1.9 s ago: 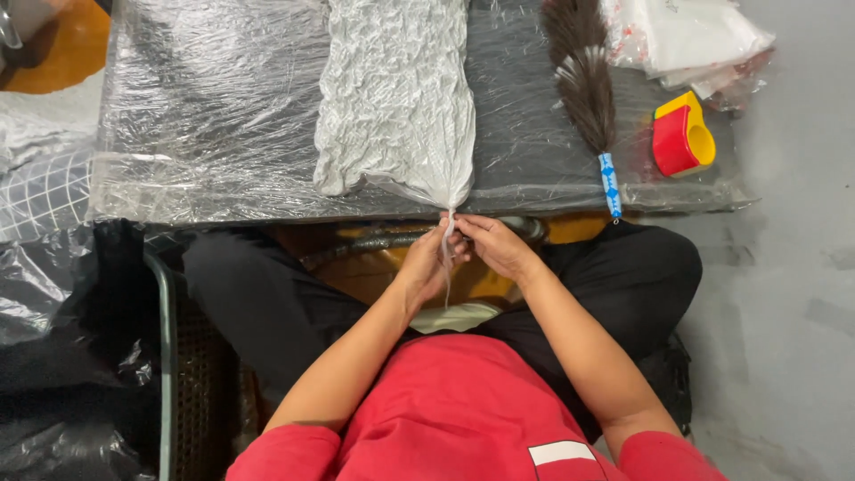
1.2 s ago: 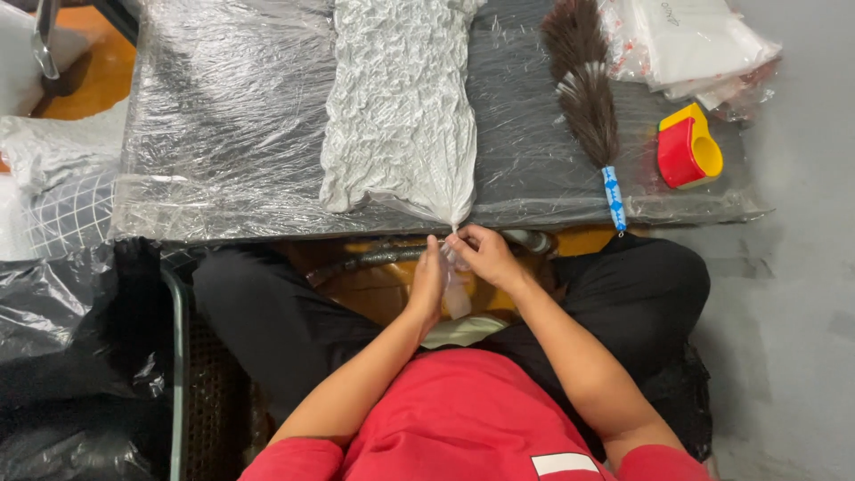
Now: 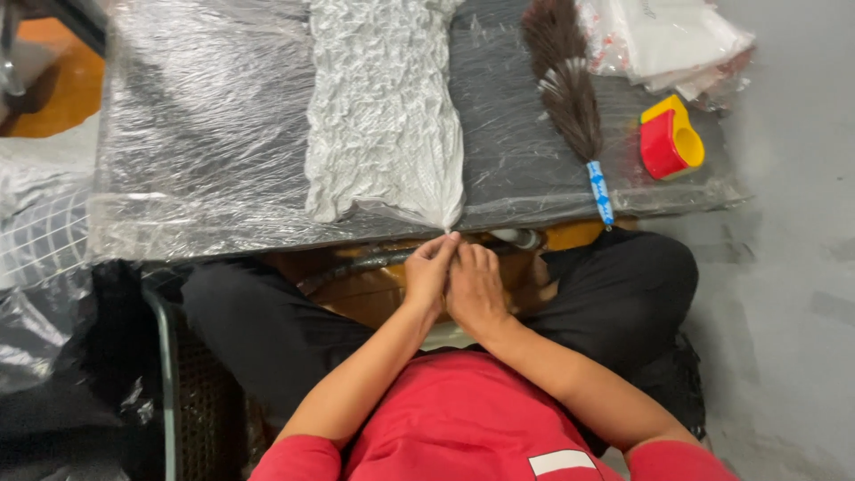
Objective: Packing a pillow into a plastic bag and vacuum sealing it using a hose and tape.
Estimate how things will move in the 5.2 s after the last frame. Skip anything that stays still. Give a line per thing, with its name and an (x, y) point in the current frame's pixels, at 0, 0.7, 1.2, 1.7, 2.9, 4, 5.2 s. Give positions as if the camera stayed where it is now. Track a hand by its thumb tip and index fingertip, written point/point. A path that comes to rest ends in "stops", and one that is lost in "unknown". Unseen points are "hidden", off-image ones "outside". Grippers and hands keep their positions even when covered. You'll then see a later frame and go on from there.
red and yellow tape dispenser: (671, 139) (663, 135) (668, 125) (555, 232) (485, 252) (488, 252) (503, 258)
white pillow in clear plastic bag: (385, 110) (381, 115) (378, 115) (376, 146) (385, 164) (379, 169) (385, 172)
left hand: (456, 235)/(450, 236) (439, 239)/(445, 242) (437, 235)/(443, 244) (442, 242)/(447, 244) (441, 240)/(452, 250) (436, 243)/(442, 251) (442, 241)/(449, 250)
right hand: (451, 276)/(449, 253) (649, 138)/(686, 138) (691, 135)/(689, 134) (606, 206)/(588, 236) (508, 245)/(512, 246) (510, 246)/(517, 247) (528, 252)/(534, 251)

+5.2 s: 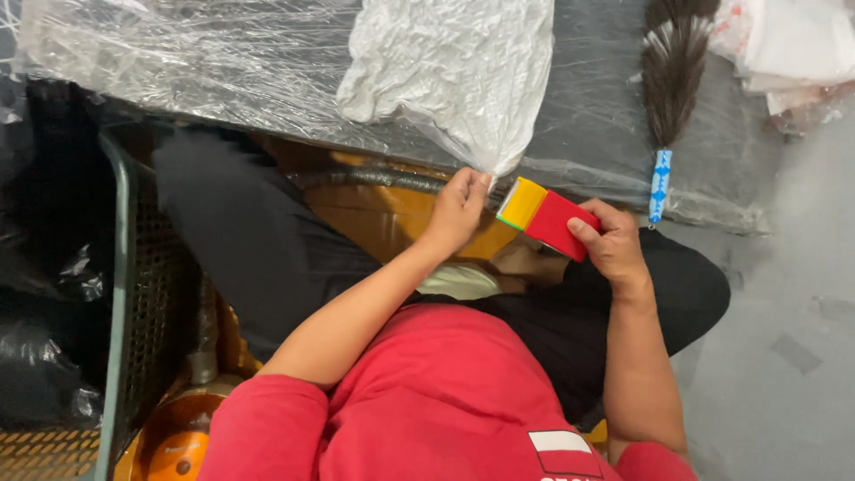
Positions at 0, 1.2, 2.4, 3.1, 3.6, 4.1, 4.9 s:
red and yellow tape dispenser: (548, 219) (540, 220) (559, 239) (552, 242) (554, 244) (550, 246) (504, 228)
right hand: (569, 221)/(572, 221) (558, 221)/(560, 224) (578, 244)/(583, 243) (568, 247)/(577, 247) (569, 250)/(577, 251) (562, 252)/(574, 254) (504, 220)/(525, 235)

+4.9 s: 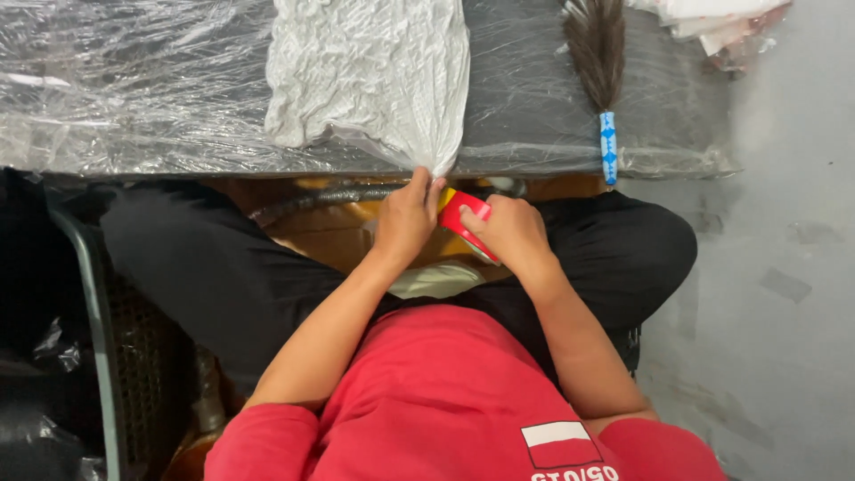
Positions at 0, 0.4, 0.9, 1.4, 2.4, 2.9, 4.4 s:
red and yellow tape dispenser: (466, 220) (464, 219) (521, 234) (681, 117) stops
white pillow in clear plastic bag: (370, 77) (376, 56) (378, 40) (379, 34) (366, 54) (367, 57) (368, 64)
left hand: (442, 184)/(428, 192) (442, 186)/(429, 194) (439, 180)/(425, 190) (437, 180)/(423, 192) (423, 176)/(421, 193) (420, 179)/(419, 190) (418, 189)/(415, 196)
right hand: (462, 213)/(490, 223) (459, 209)/(482, 219) (532, 230)/(541, 234) (690, 140)/(702, 134) (445, 189)/(446, 176) (450, 192)/(445, 187) (442, 196)/(441, 187)

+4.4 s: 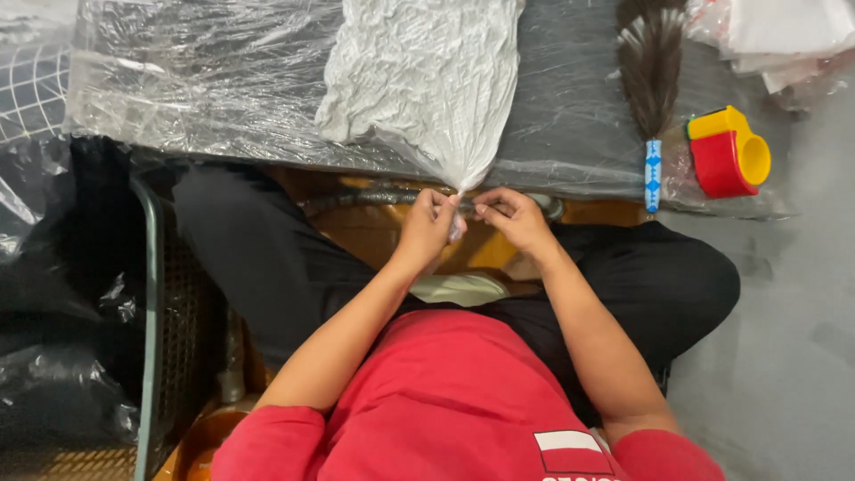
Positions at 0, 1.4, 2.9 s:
strip of clear tape: (466, 206) (456, 209) (482, 213)
left hand: (456, 200)/(453, 207) (449, 204)/(450, 216) (464, 217)/(471, 211)
right hand: (479, 210)/(478, 201) (455, 233)/(469, 243) (497, 219)/(498, 225)

